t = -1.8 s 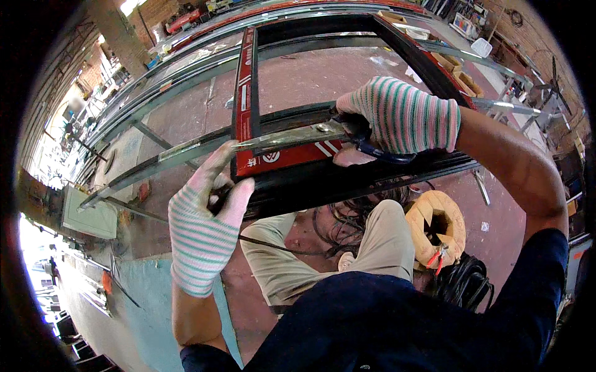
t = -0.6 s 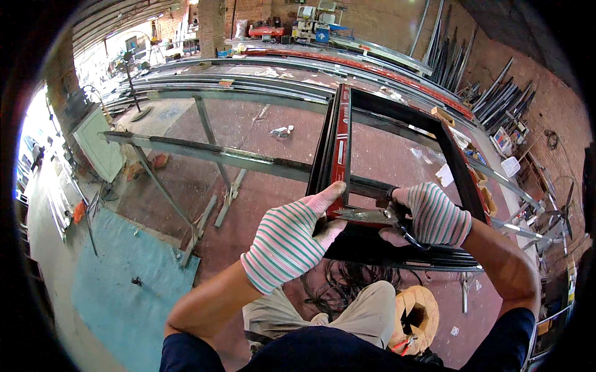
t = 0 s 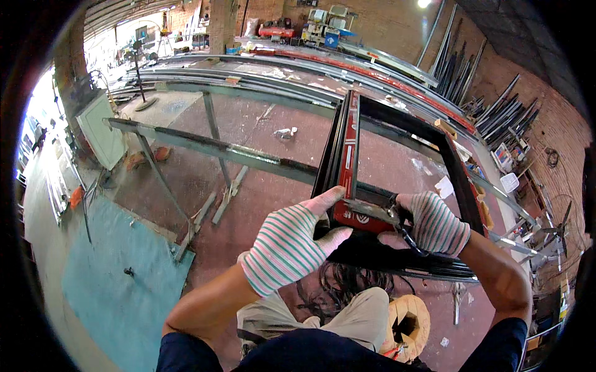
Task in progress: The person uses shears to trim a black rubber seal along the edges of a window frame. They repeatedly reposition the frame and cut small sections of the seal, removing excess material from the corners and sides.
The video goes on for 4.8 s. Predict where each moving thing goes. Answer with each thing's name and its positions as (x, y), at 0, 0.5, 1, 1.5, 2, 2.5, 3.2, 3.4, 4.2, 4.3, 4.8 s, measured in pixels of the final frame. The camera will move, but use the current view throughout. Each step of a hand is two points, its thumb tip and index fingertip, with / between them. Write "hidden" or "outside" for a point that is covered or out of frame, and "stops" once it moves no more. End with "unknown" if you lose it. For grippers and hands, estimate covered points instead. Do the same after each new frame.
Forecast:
large black-handled shears: (391, 216) (383, 214) (361, 208) (346, 206) (346, 202) (432, 225) (429, 223) (449, 236) (518, 257) (507, 283) (412, 347)
black window frame with red tape: (399, 179) (395, 191) (401, 193) (402, 193) (402, 199) (405, 202) (404, 193) (416, 206) (460, 219) (459, 220) (457, 224)
long black rubber seal strip: (305, 296) (287, 282) (296, 279) (297, 276) (296, 273) (305, 277) (302, 279) (332, 296) hidden hidden hidden
left hand: (341, 232)/(342, 190) (303, 228)/(296, 223) (310, 222)/(305, 216) (310, 219)/(306, 213) (308, 216)/(302, 213) (307, 216)/(302, 216) (312, 221)/(309, 223) (339, 252)/(335, 250) (423, 293)/(419, 290) (419, 291)/(416, 288) (427, 297)/(422, 297)
right hand: (382, 240)/(400, 219) (377, 239)/(395, 219) (364, 234)/(381, 214) (353, 230)/(366, 208) (358, 225)/(369, 209) (425, 249)/(433, 233) (426, 252)/(435, 232) (444, 261)/(448, 238) (496, 265)/(499, 260) (491, 287)/(488, 284) (408, 357)/(394, 361)

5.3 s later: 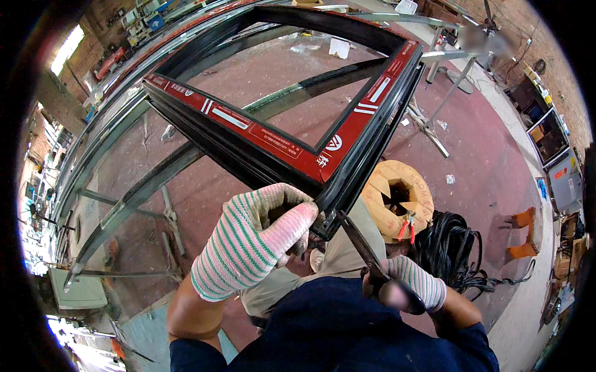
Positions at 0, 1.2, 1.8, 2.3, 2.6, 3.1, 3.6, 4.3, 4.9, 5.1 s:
large black-handled shears: (377, 272) (375, 259) (374, 259) (386, 207) (388, 188) (411, 160) (404, 204) (419, 197) (433, 215) (436, 217)
black window frame with red tape: (293, 98) (296, 97) (292, 96) (291, 98) (297, 94) (287, 97) (270, 112) (279, 111) (313, 89) (326, 89)
long black rubber seal strip: hidden hidden hidden (256, 204) (256, 204) (280, 219) (233, 270) (284, 260) stops
left hand: (310, 206)/(311, 215) (305, 214)/(307, 219) (311, 224)/(315, 231) (239, 159)/(228, 103) (239, 164)/(235, 107) (259, 169)/(234, 114) (74, 280)/(94, 290) (170, 272)/(163, 270) (364, 200)/(393, 159) (378, 175)/(393, 153)
right hand: (370, 292)/(364, 288) (383, 287)/(366, 262) (371, 273)/(368, 264) (357, 225)/(362, 222) (348, 198)/(350, 191) (378, 181)/(374, 166) (382, 205)/(378, 211) (393, 198)/(390, 204) (394, 224)/(394, 220) (404, 225)/(402, 229)

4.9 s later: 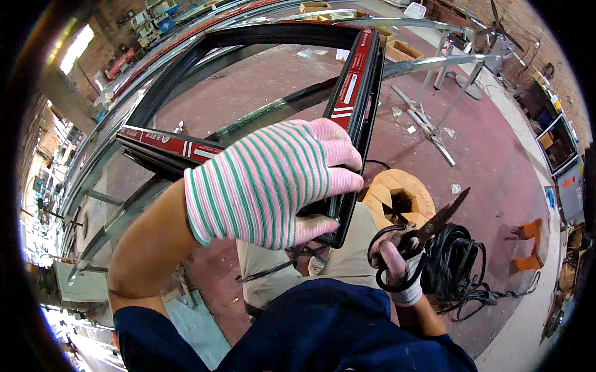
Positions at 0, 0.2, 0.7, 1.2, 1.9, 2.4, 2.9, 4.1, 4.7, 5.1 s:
large black-handled shears: (421, 235) (423, 238) (421, 238) (404, 247) (391, 252) (394, 263) (410, 246) (412, 249) (409, 247) (407, 244)
black window frame with red tape: (270, 116) (283, 115) stops
black rubber edge seal: (359, 181) (360, 184) (364, 127) (370, 199) (366, 186) (359, 197) (356, 203) stops
left hand: (328, 226)/(359, 185) (343, 202)/(360, 178) (355, 133)/(364, 117) (377, 192)/(354, 180) (347, 185)/(368, 176) (359, 194)/(350, 180) (377, 209)/(375, 194) (366, 203)/(359, 193) (369, 201)/(358, 194) (362, 203)/(354, 196)
right hand: (379, 243)/(380, 238) (388, 245)/(386, 249) (386, 246)/(384, 252) (371, 271)/(372, 260) (384, 279)/(368, 272) (385, 288)/(381, 279) (408, 274)/(409, 262) (415, 268)/(415, 263) (406, 273)/(411, 265) (407, 272)/(412, 260)

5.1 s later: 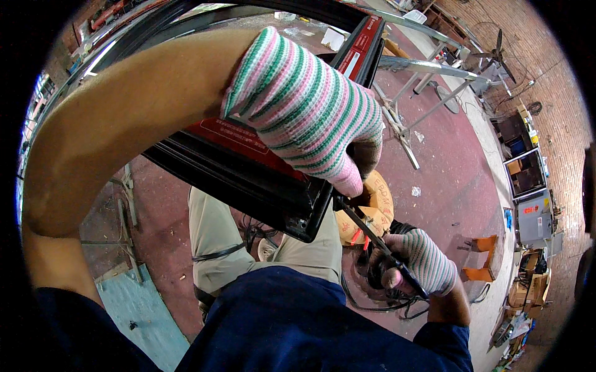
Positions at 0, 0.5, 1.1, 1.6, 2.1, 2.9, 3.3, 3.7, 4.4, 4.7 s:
large black-handled shears: (380, 245) (381, 245) (375, 260) (376, 275) (365, 295) (357, 302) (357, 299) (356, 296) (352, 297) (348, 302)
black window frame with red tape: (259, 91) (259, 91) (248, 85) (241, 86) (240, 79) (246, 73) stops
black rubber edge seal: (337, 199) (336, 199) (325, 197) (324, 205) (320, 206) (319, 208) (316, 209) stops
left hand: (349, 196)/(336, 185) (350, 197)/(339, 187) (346, 195)/(337, 186) (329, 195)/(324, 191) stops
right hand: (379, 275)/(381, 262) (382, 271)/(379, 260) (372, 300)/(372, 289) (371, 314)/(370, 303) (366, 332)/(349, 311) (348, 354)/(345, 319) (346, 350)/(348, 320) (344, 348)/(346, 318) (336, 339)/(344, 329) (327, 335)/(332, 325)

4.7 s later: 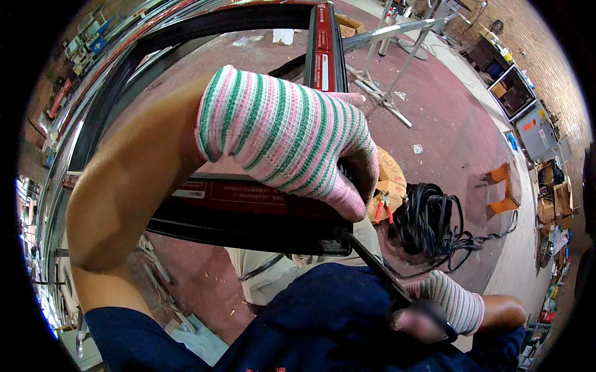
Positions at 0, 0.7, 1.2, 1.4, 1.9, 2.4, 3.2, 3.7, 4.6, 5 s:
large black-handled shears: (399, 290) (448, 196) (434, 176) (435, 178) (417, 220) (421, 232) (428, 227) (426, 230) (421, 230) (420, 235)
black rubber edge seal: (346, 229) (391, 180) (391, 176) (390, 173) (381, 202) (374, 209) stops
left hand: (353, 218)/(347, 210) (390, 174)/(377, 160) (389, 170)/(380, 156) (385, 164)/(378, 154) (384, 189)/(375, 180) (388, 197)/(376, 175) (384, 201)/(370, 188) (387, 199)/(372, 184) stops
right hand: (392, 325)/(391, 313) (410, 208)/(400, 205) (395, 186)/(386, 194) (399, 190)/(386, 198) (418, 253)/(409, 242) (420, 257)/(418, 242) (429, 254)/(429, 233) (427, 256)/(424, 236) (424, 260)/(417, 237) (423, 265)/(416, 246)

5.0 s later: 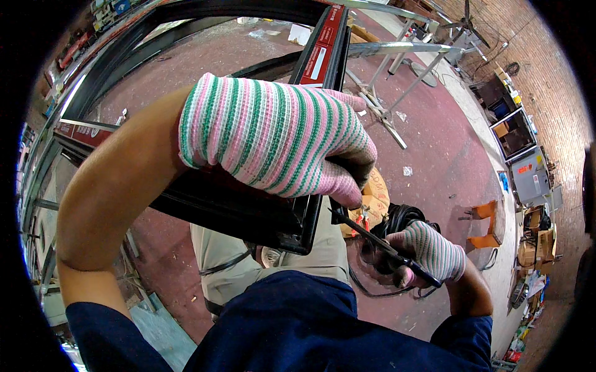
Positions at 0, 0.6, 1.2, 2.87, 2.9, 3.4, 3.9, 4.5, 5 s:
large black-handled shears: (389, 250) (385, 260) (394, 245) (388, 228) (391, 235) (374, 239) (376, 242) (360, 247) (355, 246)
black rubber edge seal: (338, 213) (343, 204) (344, 203) (359, 142) (361, 144) (352, 148) (351, 154) stops
left hand: (354, 199)/(342, 182) (356, 194)/(344, 181) (354, 187)/(345, 180) (353, 155)/(364, 143) (354, 156)/(365, 144) (350, 163)/(363, 155) (354, 170)/(356, 163) (357, 171)/(351, 166) (352, 172)/(351, 166)
right hand: (387, 282)/(384, 262) (382, 291)/(367, 250) (389, 275)/(388, 248) (394, 249)/(365, 254) (402, 257)/(364, 262) (416, 252)/(352, 278) (423, 243)/(356, 288) (402, 254)/(335, 281) (395, 252)/(326, 278)

